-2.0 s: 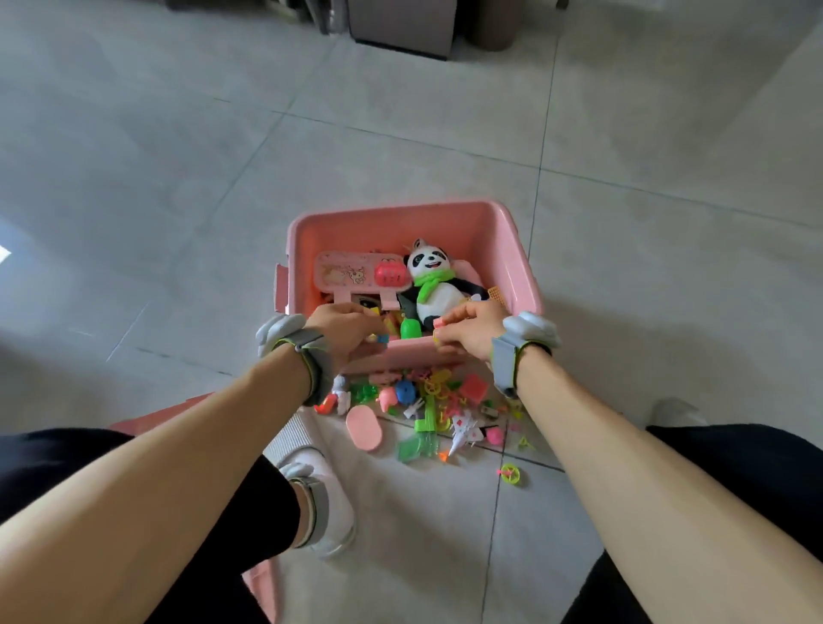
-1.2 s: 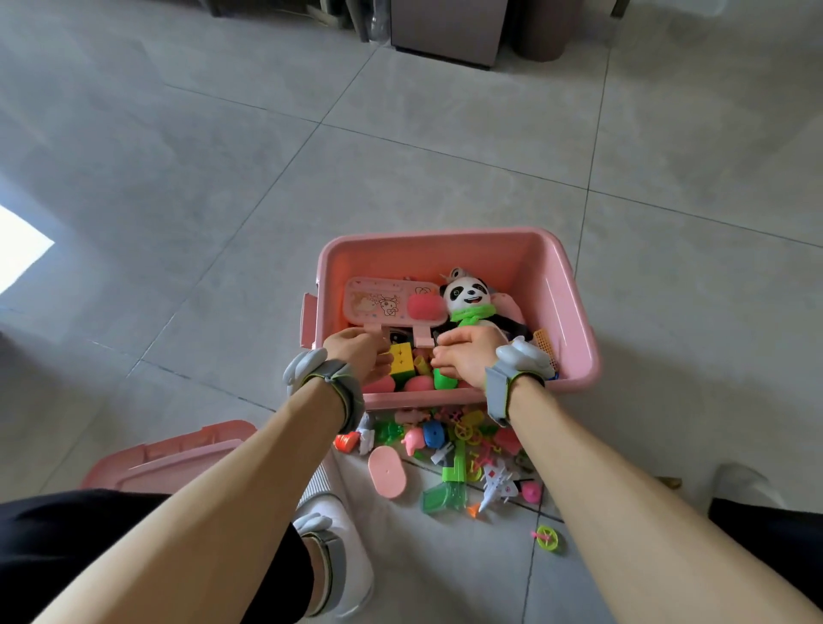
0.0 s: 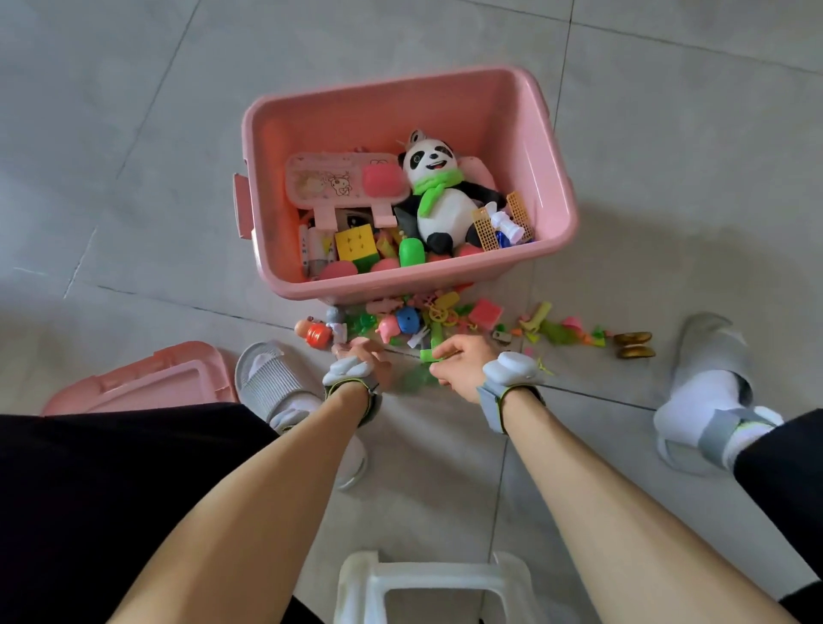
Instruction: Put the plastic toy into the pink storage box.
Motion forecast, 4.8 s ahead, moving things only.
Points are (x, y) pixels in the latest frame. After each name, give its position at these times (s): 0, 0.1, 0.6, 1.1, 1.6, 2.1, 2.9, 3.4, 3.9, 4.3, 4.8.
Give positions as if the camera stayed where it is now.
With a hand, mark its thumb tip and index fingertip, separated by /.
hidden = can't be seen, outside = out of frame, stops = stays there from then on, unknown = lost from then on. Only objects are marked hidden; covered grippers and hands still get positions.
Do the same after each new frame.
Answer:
pink oval plastic piece: hidden hidden hidden (389, 371) (395, 372) (396, 350) (336, 275) (325, 213) (308, 168) (308, 164) (310, 175)
green toy water gun: (426, 360) (426, 360) (426, 360) (426, 358) (447, 358) (485, 343) (423, 237) (391, 191) (354, 156) (352, 171) (352, 171)
left hand: (377, 361)/(368, 353) (383, 371)/(380, 354) (382, 372)/(377, 339) (397, 369)/(384, 348) (401, 373)/(389, 348) (410, 365)/(396, 322) (335, 288)/(316, 251) (321, 208)/(304, 191) (299, 153)/(307, 155) (309, 175)/(321, 161) (365, 247)/(378, 245)
right hand: (434, 368)/(432, 360) (439, 368)/(439, 360) (443, 373)/(443, 367) (430, 355)/(445, 353) (433, 370)/(454, 336) (490, 339)/(490, 324) (429, 263)/(428, 248) (377, 213)/(388, 215) (346, 160)/(362, 173) (364, 198)/(367, 196) (405, 244)/(403, 234)

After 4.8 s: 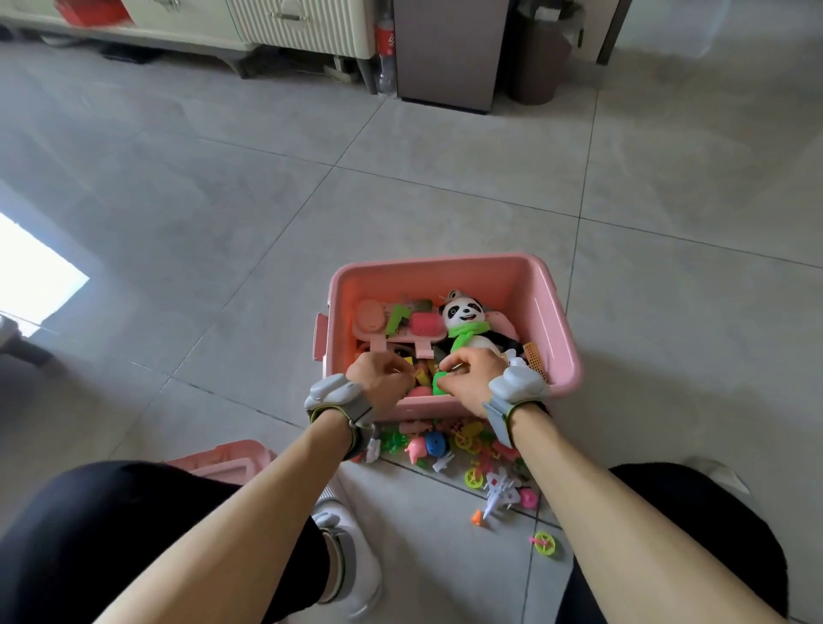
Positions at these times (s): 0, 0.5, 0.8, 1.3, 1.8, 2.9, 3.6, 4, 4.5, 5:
pink and blue pig figure: (430, 445) (430, 445) (430, 445) (439, 458) (436, 463) (448, 457) (396, 397) (350, 368) (362, 352) (366, 348)
white plastic toy airplane: (499, 493) (499, 493) (499, 493) (499, 493) (499, 486) (500, 483) (448, 382) (402, 363) (400, 355) (400, 355)
left hand: (407, 378)/(417, 377) (432, 473)/(439, 478) (438, 468)/(440, 447) (434, 475)/(445, 437) (453, 479)/(444, 453) (461, 477)/(456, 453) (394, 416)/(393, 386) (354, 372)/(341, 367) (360, 353)/(345, 339) (373, 375)/(363, 344)
right hand: (438, 379)/(437, 370) (490, 481)/(490, 469) (507, 500)/(504, 493) (500, 510)/(502, 502) (504, 489)/(516, 464) (497, 467)/(509, 464) (449, 382)/(459, 380) (408, 356)/(415, 349) (413, 369)/(412, 365) (415, 372)/(412, 364)

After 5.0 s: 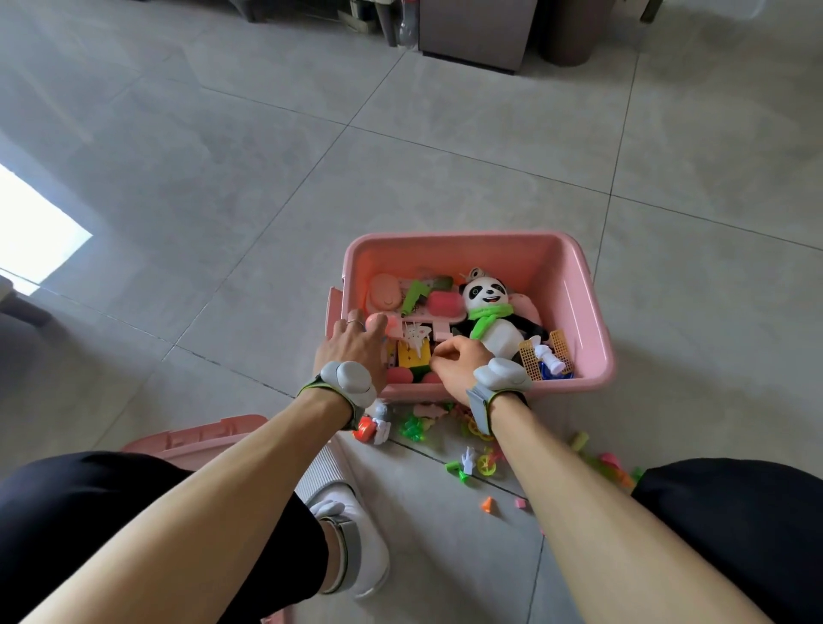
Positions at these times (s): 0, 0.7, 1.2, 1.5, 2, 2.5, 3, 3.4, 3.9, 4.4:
pink and blue pig figure: (382, 327) (387, 345) (390, 357) (385, 357) (377, 356) stops
small white rabbit figure: (468, 459) (468, 459) (468, 459) (468, 459) (468, 459) (468, 459) (468, 459) (469, 470) (447, 471) (458, 455)
left hand: (390, 358)/(380, 323) (382, 343)/(391, 302) (403, 373)/(391, 343) (404, 367)/(403, 366) (424, 449)/(431, 440) (475, 499)/(481, 476) (470, 496)/(480, 467) (467, 477)/(478, 473) (465, 472)/(464, 471) (465, 460)/(453, 468)
right hand: (436, 357)/(432, 348) (437, 358)/(435, 352) (432, 355)/(429, 351) (449, 354)/(442, 350) (466, 444)/(464, 437) (541, 514)/(544, 510) (564, 526)/(561, 515) (553, 509)/(549, 501) (509, 435)/(520, 405) (516, 428)/(529, 404)

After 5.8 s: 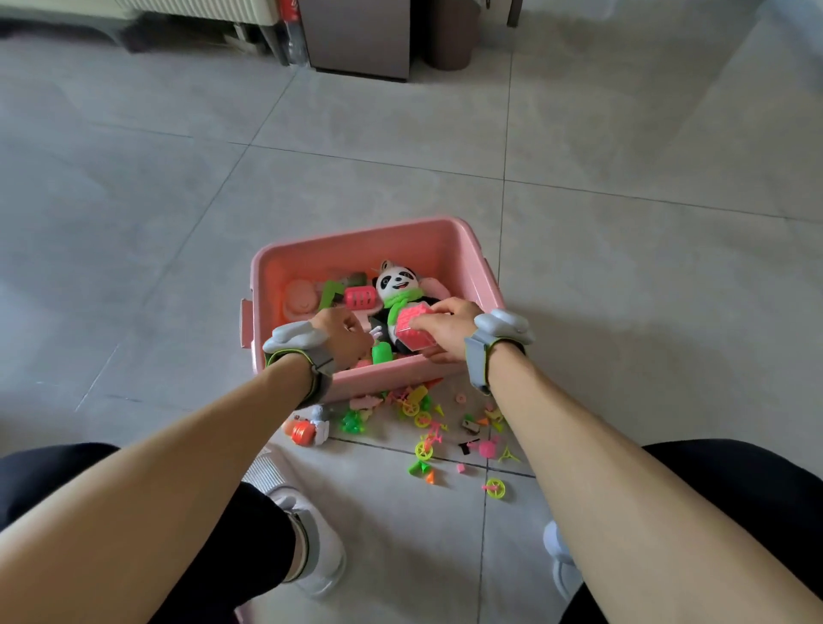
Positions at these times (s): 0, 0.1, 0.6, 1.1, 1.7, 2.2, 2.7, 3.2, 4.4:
small white rabbit figure: (375, 332) (378, 330) (391, 329) (403, 327) hidden hidden (425, 348) stops
pink square toy box: (414, 325) (419, 322) (448, 259) (445, 268) stops
small green plastic piece: (419, 468) (419, 468) (419, 468) (419, 468) (419, 468) (419, 468) (419, 468) (428, 474) (391, 477)
left hand: (367, 337)/(363, 342) (368, 329)/(363, 334) (394, 287)/(386, 291) (409, 308)/(402, 311) (436, 364)/(440, 368) (449, 476)/(447, 473) (422, 481)/(430, 465) (436, 471)/(435, 471) (393, 482)/(393, 474)
right hand: (402, 322)/(416, 315) (401, 311)/(420, 314) (429, 271)/(446, 275) (442, 311)/(436, 303) (493, 375)/(478, 368) (527, 480)/(517, 472) (497, 494)/(494, 482) (496, 497)/(497, 478) (442, 473)/(430, 450)

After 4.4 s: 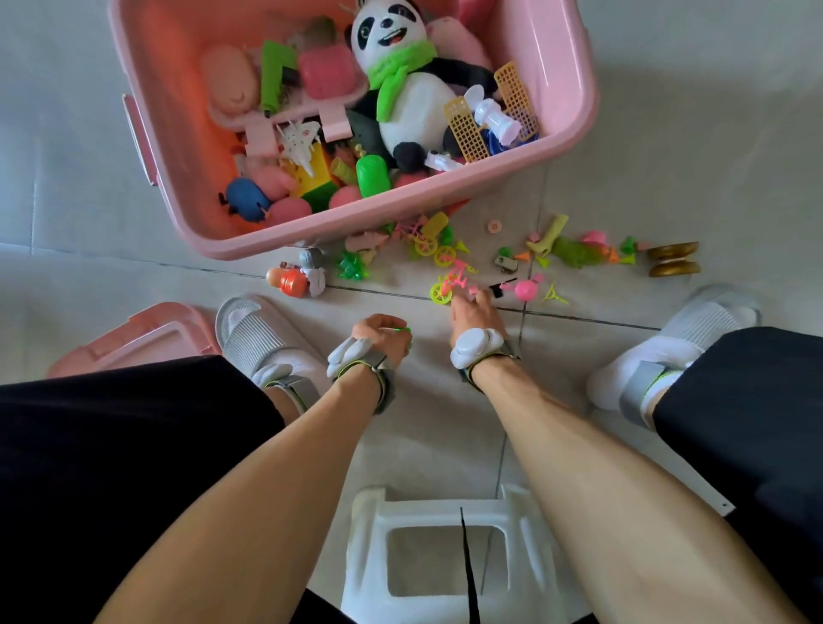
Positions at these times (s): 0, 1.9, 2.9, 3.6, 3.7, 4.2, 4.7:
gold yo-yo: (673, 260) (673, 260) (673, 260) (663, 261) (659, 262) (625, 281) (628, 282)
left hand: (408, 337)/(407, 329) (326, 195)/(333, 181) (582, 302)/(587, 308) (589, 260)/(585, 245) (583, 263)/(579, 244) (580, 276)/(570, 261) (587, 286)/(578, 275)
right hand: (467, 322)/(452, 295) (381, 176)/(370, 156) (699, 331)/(688, 312) (691, 305)/(699, 248) (682, 305)/(691, 239) (641, 296)/(650, 277) (658, 303)/(666, 276)

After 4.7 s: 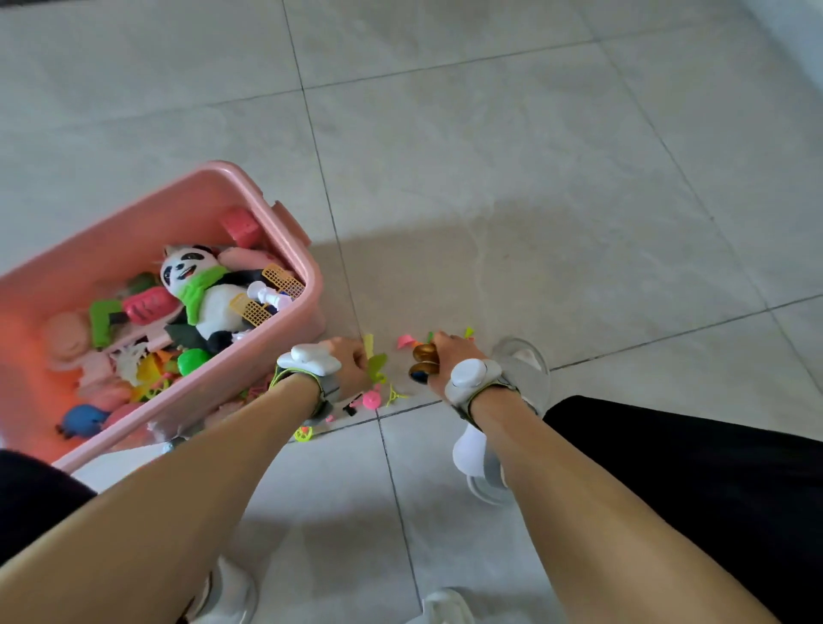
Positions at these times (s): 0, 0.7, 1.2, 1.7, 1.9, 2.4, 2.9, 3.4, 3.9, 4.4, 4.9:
green plastic leaf: (375, 367) (187, 359) (129, 365) hidden hidden hidden hidden hidden hidden hidden hidden
gold yo-yo: (424, 363) (223, 321) (151, 307) (133, 282) (86, 284) (31, 216) (70, 199) (36, 189) (121, 249) (118, 243) (119, 186)
left hand: (369, 381)/(363, 375) (158, 401)/(140, 393) (106, 374)/(98, 387) (82, 303)/(79, 280) (24, 289)/(30, 270) outside (1, 233)/(7, 210) outside (53, 231)/(84, 213) (61, 204)/(79, 186) (86, 199)/(80, 171)
right hand: (432, 371)/(433, 351) (198, 346)/(227, 307) (131, 317)/(141, 289) (107, 290)/(136, 281) (19, 283)/(75, 287) (68, 275)/(4, 242) (60, 281)/(76, 279) (53, 251)/(36, 264) (96, 215)/(88, 223) (104, 229)/(109, 228) (115, 179)/(85, 153)

